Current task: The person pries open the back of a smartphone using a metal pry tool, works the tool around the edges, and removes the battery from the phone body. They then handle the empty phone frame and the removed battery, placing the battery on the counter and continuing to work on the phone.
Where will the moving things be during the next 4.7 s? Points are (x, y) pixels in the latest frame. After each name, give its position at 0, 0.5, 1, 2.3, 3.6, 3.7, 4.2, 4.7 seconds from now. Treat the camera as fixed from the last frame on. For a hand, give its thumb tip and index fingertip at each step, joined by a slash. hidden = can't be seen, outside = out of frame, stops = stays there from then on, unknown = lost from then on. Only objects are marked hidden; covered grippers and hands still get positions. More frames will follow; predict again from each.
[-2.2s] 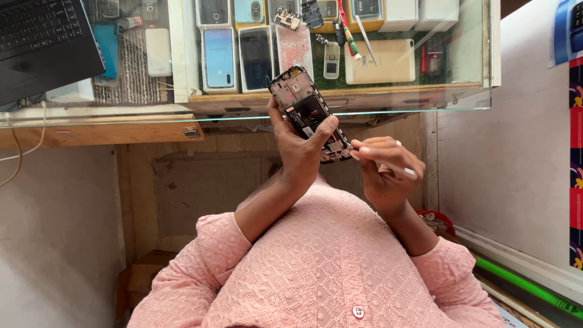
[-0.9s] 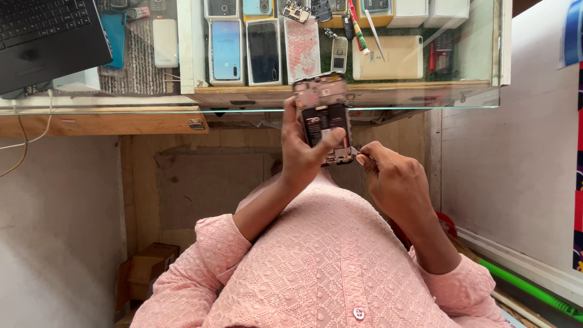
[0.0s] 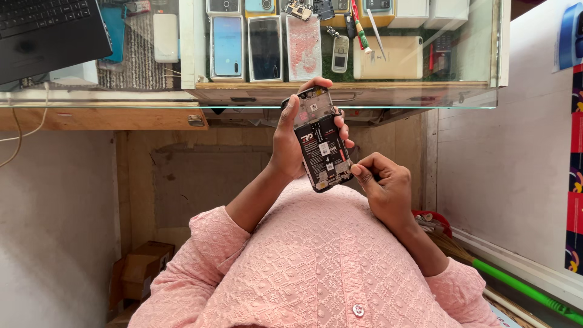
opened smartphone with exposed battery: (322, 138) (315, 144) (317, 150) (325, 151) (308, 138) (309, 137) (302, 132) (315, 134)
flat metal pry tool: (371, 173) (365, 172) (363, 179) (372, 176) (399, 163) (395, 164) (368, 176) (350, 162)
left hand: (292, 94)/(328, 84) (292, 98)/(326, 91) (300, 105)/(336, 102) (301, 105)/(337, 98) (266, 100)/(304, 84) (265, 102)/(305, 85) (259, 99)/(302, 78) (295, 116)/(328, 90)
right hand: (353, 166)/(356, 174) (348, 168)/(351, 172) (347, 180)/(352, 176) (350, 177)/(356, 179) (409, 159)/(418, 156) (402, 159)/(414, 156) (356, 170)/(358, 170) (354, 168)/(363, 175)

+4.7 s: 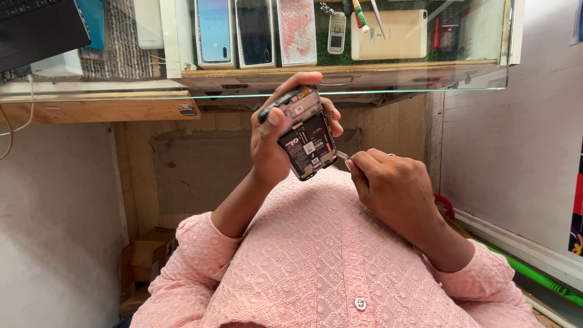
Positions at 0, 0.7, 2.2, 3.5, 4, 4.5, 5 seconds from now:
opened smartphone with exposed battery: (302, 130) (330, 137) (320, 133) (293, 113) (271, 107) (280, 106) (280, 105)
flat metal pry tool: (344, 157) (344, 160) (363, 165) (354, 151) (337, 147) (341, 158) (341, 162)
pointed metal tweezers: (377, 15) (377, 15) (377, 15) (377, 15) (382, 5) outside (407, 54)
left hand: (277, 112)/(317, 79) (331, 144)/(350, 103) (305, 88)/(340, 81) (289, 92)/(294, 78) (257, 82)/(272, 70) (264, 82)/(282, 69) (264, 80)/(283, 62)
right hand: (348, 163)/(359, 170) (351, 166)/(353, 162) (351, 173)/(360, 171) (373, 21)/(383, 13) (364, 3)/outside (379, 6)/(404, 1) (410, 52)/(430, 12)

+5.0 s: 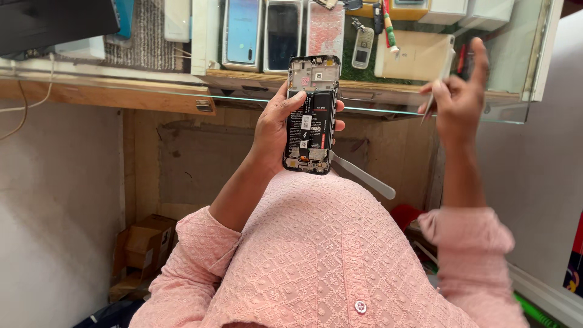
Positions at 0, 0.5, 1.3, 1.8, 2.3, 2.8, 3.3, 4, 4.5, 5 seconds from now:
opened smartphone with exposed battery: (311, 115) (347, 129) (339, 133) (341, 131) (340, 126) (339, 126) (334, 119) (319, 106) (329, 114) (345, 130)
flat metal pry tool: (363, 176) (374, 199) (354, 180) (358, 177) (357, 176) (362, 178) (373, 175) (388, 184) (432, 156) (413, 164)
pointed metal tweezers: (439, 82) (479, 181) (393, 198) (403, 184) (405, 183) (405, 173) (402, 152) (391, 128) (383, 161) (411, 193)
left hand: (300, 91)/(318, 74) (350, 99)/(368, 95) (343, 110)/(354, 107) (342, 106)/(355, 100) (338, 102)/(351, 97) (334, 102)/(347, 95) (327, 100)/(337, 91) (305, 87)/(319, 76) (315, 93)/(333, 84) (337, 110)/(350, 94)
right hand: (438, 78)/(462, 42) (452, 184)/(439, 166) (358, 183)/(356, 177) (374, 171)/(369, 172) (368, 171)/(362, 170) (369, 164)/(362, 168) (374, 172)/(370, 160) (385, 180)/(382, 189) (432, 153)/(429, 142) (398, 156)/(395, 154)

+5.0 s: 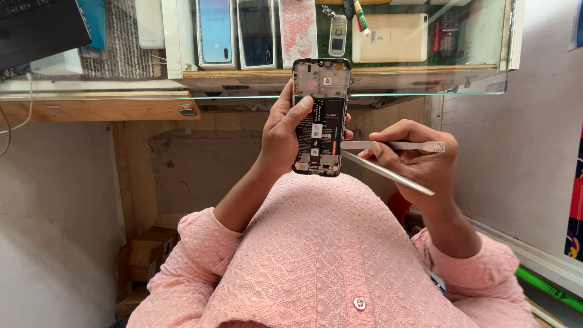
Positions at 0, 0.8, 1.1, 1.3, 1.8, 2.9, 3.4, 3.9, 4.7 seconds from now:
opened smartphone with exposed battery: (320, 118) (325, 123) (316, 119) (305, 114) (313, 112) (314, 107) (313, 78) (311, 59) (321, 44)
flat metal pry tool: (393, 146) (392, 146) (419, 143) (432, 192) (385, 169) (383, 154) (368, 103) (355, 74) (361, 69)
pointed metal tweezers: (387, 173) (395, 170) (393, 157) (387, 141) (391, 140) (396, 132) (381, 97) (360, 70) (351, 44)
left hand: (309, 98)/(322, 80) (317, 107)/(325, 93) (305, 101)/(315, 87) (291, 96)/(302, 84) (298, 95)/(308, 81) (296, 93)/(303, 79) (300, 57)/(310, 51) (302, 26)/(311, 26) (319, 5)/(321, 12)
right hand: (376, 139)/(374, 137) (385, 158)/(361, 148) (411, 136)/(390, 136) (457, 197)/(443, 179) (386, 165)/(377, 152) (375, 149)/(367, 137) (374, 93)/(359, 91) (356, 44)/(338, 45) (364, 38)/(346, 34)

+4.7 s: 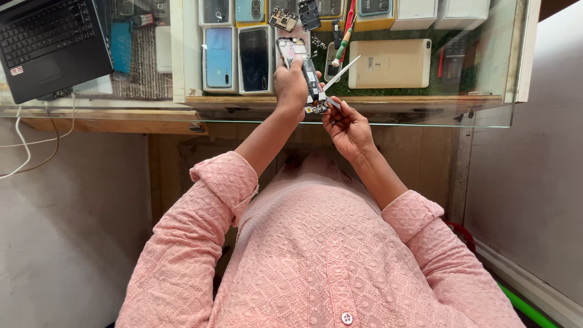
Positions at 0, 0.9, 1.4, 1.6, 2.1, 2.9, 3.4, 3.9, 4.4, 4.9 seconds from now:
opened smartphone with exposed battery: (304, 77) (346, 53) (330, 47) (322, 23) (281, 43) (271, 33) (276, 10) (283, 11) (281, 8) (287, 9)
flat metal pry tool: (335, 104) (383, 87) (379, 78) (368, 55) (328, 96) (314, 62) (318, 48) (321, 52) (319, 46) (321, 55)
pointed metal tweezers: (341, 74) (375, 67) stops
left hand: (299, 42)/(305, 47) (347, 15)/(368, 25) (316, 13)/(344, 16) outside (269, 23)/(292, 26) (294, 60)/(241, 18) (314, 52)/outside (322, 60)/outside (322, 53)/outside (317, 59)/outside
right hand: (337, 75)/(319, 71) (397, 58)/(376, 53) (391, 71)/(376, 64) (378, 55)/(370, 45) (313, 89)/(319, 98) (312, 67)/(326, 75) (317, 55)/(324, 62) (321, 58)/(332, 66) (322, 53)/(331, 58) (320, 58)/(337, 70)

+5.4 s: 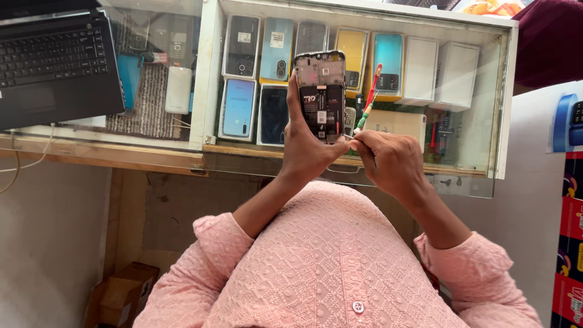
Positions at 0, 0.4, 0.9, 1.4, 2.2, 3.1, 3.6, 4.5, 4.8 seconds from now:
opened smartphone with exposed battery: (321, 97) (316, 98) (305, 94) (311, 104) (301, 96) (291, 105) (287, 112) (290, 105) (288, 106)
flat metal pry tool: (349, 138) (345, 136) (337, 130) (334, 137) (332, 130) (317, 143) (315, 144) (319, 133) (315, 132)
left hand: (348, 137)/(290, 71) (341, 139)/(286, 75) (334, 128)/(277, 79) (336, 137)/(288, 81) (324, 129)/(280, 83) (309, 132)/(295, 106) (309, 129)/(294, 106) (320, 131)/(285, 102) (315, 132)/(285, 105)
right hand: (349, 142)/(358, 143) (347, 140)/(356, 148) (340, 133)/(344, 137) (339, 139)/(359, 139) (331, 134)/(343, 138) (318, 152)/(332, 155) (316, 151)/(329, 156) (325, 140)/(329, 145) (319, 136)/(325, 138)

